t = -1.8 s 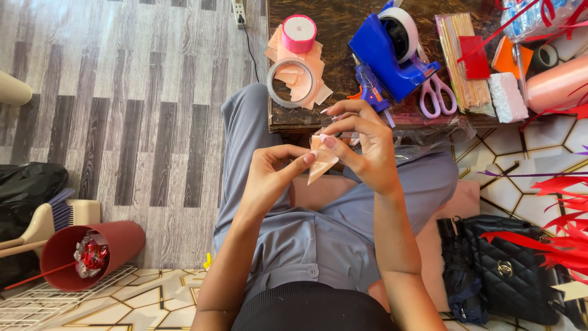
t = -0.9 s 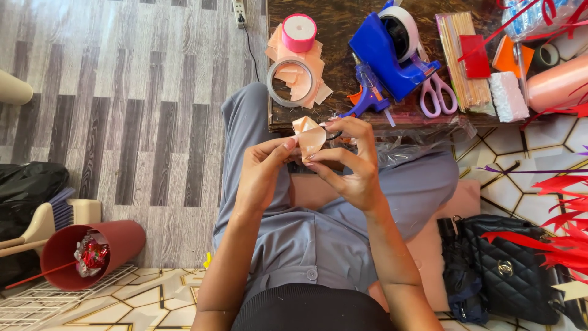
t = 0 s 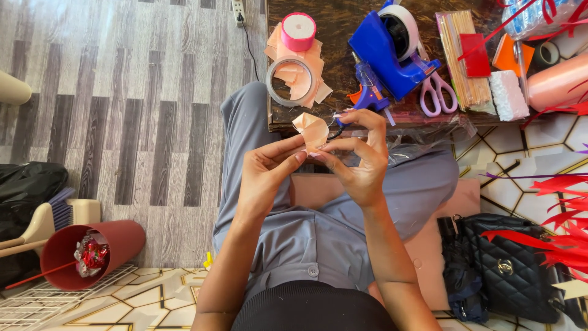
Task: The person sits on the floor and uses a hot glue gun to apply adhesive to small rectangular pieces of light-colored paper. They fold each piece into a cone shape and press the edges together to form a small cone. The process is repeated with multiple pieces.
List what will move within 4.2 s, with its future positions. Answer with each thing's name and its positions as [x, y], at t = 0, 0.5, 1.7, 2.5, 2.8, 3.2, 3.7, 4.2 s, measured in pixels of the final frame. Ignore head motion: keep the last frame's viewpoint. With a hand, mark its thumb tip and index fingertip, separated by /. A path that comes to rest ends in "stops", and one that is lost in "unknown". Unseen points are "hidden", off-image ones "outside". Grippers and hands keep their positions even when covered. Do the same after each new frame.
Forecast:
peach paper piece: [311, 132] [308, 130] [315, 141] [320, 147] [385, 133] [398, 139] hidden hidden
left hand: [312, 154]/[309, 134] [310, 154]/[303, 132] [317, 149]/[315, 146] [316, 158]/[315, 153] [281, 156]/[286, 150] [212, 165]/[213, 153] [223, 171]/[231, 177] [258, 126]/[259, 122]
right hand: [313, 151]/[325, 146] [310, 148]/[325, 145] [320, 144]/[347, 145] [328, 147]/[355, 153] [390, 139]/[416, 155] [407, 142]/[418, 154] [392, 146]/[394, 142] [412, 160]/[412, 159]

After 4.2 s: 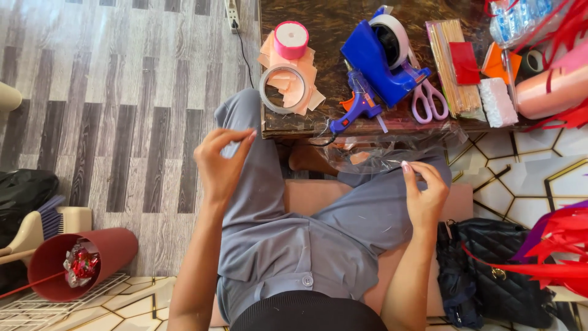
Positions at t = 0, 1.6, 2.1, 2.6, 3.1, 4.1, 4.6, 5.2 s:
peach paper piece: hidden hidden [245, 27] [296, 102] [300, 126] [316, 147] [294, 140] [287, 140]
left hand: [250, 133]/[250, 129] [275, 38]/[261, 55] [243, 14]/[237, 34] [260, 90]/[266, 98] [294, 134]/[296, 149] [310, 151]/[306, 134] [291, 139]/[298, 139] [279, 139]/[291, 137]
right hand: [404, 165]/[404, 165] [414, 233]/[409, 242] [379, 224]/[378, 232] [319, 131]/[304, 123] [314, 129]/[305, 149] [315, 142]/[319, 151] [325, 112]/[351, 99] [355, 130]/[375, 124]

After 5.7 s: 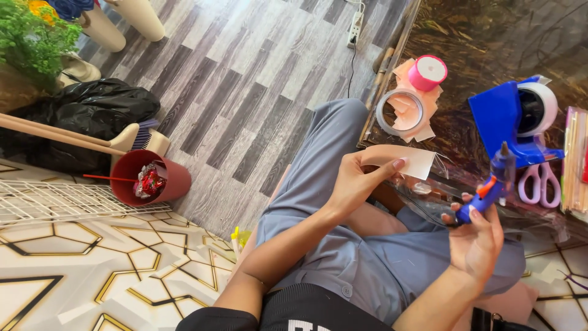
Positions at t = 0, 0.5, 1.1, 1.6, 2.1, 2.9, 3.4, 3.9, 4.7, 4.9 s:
peach paper piece: [402, 159] [400, 157] [395, 156] [381, 149] [380, 152] [381, 155] [391, 156] [396, 160] [390, 174] [387, 167]
blue hot glue gun: [497, 177] [542, 246] [482, 187] [470, 176] [471, 169] [460, 166] [464, 164] [470, 172] [443, 158] [480, 161]
left hand: [403, 162]/[405, 163] [399, 160]/[403, 160] [397, 160]/[400, 161] [380, 154]/[377, 155] [380, 155]/[377, 160] [383, 157]/[376, 168] [390, 153]/[391, 169] [397, 158]/[393, 154] [385, 162]/[382, 175] [380, 156]/[379, 169]
right hand: [473, 212]/[479, 190] [522, 235]/[520, 224] [461, 193]/[467, 196] [450, 182]/[469, 183] [457, 176]/[476, 181] [452, 173]/[470, 176] [453, 168]/[472, 176] [451, 177]/[469, 182] [438, 163]/[457, 169] [464, 170]/[476, 176]

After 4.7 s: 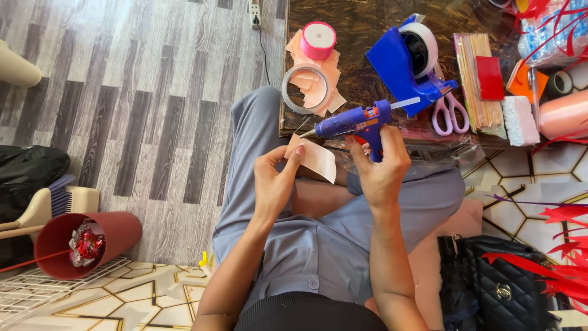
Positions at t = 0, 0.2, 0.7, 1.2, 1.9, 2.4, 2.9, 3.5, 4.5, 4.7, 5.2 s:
peach paper piece: [311, 157] [306, 152] [309, 158] [315, 165] [314, 165] [323, 163] [320, 156] [324, 159] [332, 159] [331, 158] [328, 156]
blue hot glue gun: [357, 122] [392, 114] [373, 120] [355, 121] [352, 121] [365, 110] [385, 105] stops
left hand: [302, 148]/[305, 162] [295, 144]/[299, 156] [293, 149]/[296, 160] [303, 153]/[305, 165] [302, 150]/[303, 164] [312, 154]/[313, 163] [308, 150]/[311, 164] [311, 153]/[312, 171] [316, 151]/[319, 167] [317, 151]/[318, 169] [310, 150]/[295, 179]
right hand: [349, 133]/[368, 133] [375, 130]/[388, 132] [363, 131]/[383, 129] [349, 132]/[366, 126] [349, 131]/[365, 126] [354, 126]/[378, 117] [381, 128]/[397, 123] [383, 117]/[386, 133] [414, 96]/[446, 76] [411, 99]/[447, 77] [410, 159]/[403, 157]

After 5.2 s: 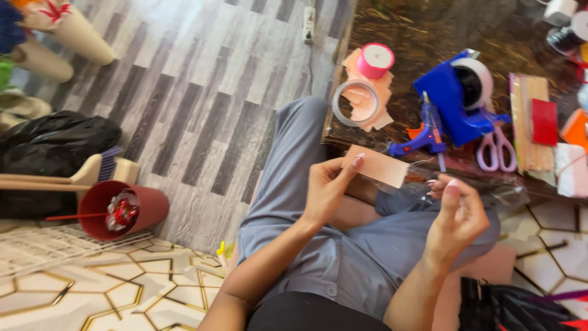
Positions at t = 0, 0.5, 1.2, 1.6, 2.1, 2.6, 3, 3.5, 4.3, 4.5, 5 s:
peach paper piece: [377, 165] [374, 165] [372, 169] [373, 166] [375, 168] [371, 167] [363, 167] [359, 164] [349, 161] stops
left hand: [360, 157]/[340, 182] [358, 158]/[363, 173] [372, 176]/[380, 174] [372, 174]/[379, 182] [370, 172]/[381, 181] [377, 178]/[383, 175] [374, 176]/[386, 177] [370, 171]/[384, 173] [369, 160]/[380, 175] [365, 157]/[378, 176] [378, 167]/[379, 177]
right hand: [456, 183]/[447, 181] [393, 175]/[394, 170] [389, 171]/[388, 172] [390, 171]/[396, 169] [393, 171]/[401, 171] [395, 171]/[405, 175] [393, 172]/[402, 170] [391, 170]/[395, 165] [380, 171]/[386, 162] [380, 172]/[381, 165] [378, 171]/[375, 167]

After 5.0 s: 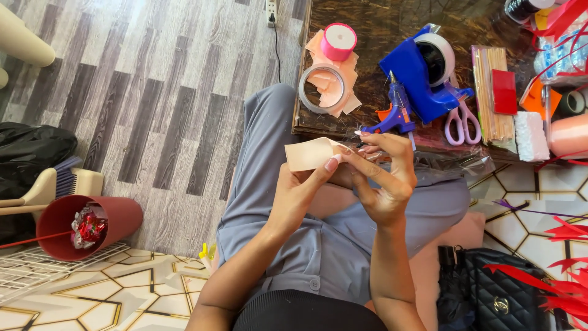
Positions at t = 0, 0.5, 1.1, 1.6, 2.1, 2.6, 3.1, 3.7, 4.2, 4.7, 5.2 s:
peach paper piece: [315, 154] [316, 154] [323, 150] [323, 149] [323, 136] [349, 160] [342, 163] [341, 167] stops
left hand: [345, 154]/[347, 165] [339, 157]/[345, 155] [339, 156]/[339, 158] [353, 161]/[344, 159] [325, 141]/[329, 154] [351, 169]/[343, 183] [340, 153]/[347, 166] [331, 146]/[343, 160] [340, 143]/[345, 163] [349, 137]/[357, 157] [345, 143]/[350, 159]
right hand: [348, 157]/[343, 153] [363, 170]/[363, 151] [358, 163]/[356, 170] [357, 164]/[357, 170] [352, 166]/[351, 174] [356, 159]/[351, 152] [349, 155]/[351, 148] [352, 158]/[351, 154] [352, 157]/[348, 157] [359, 160]/[349, 160] [361, 172]/[344, 169]

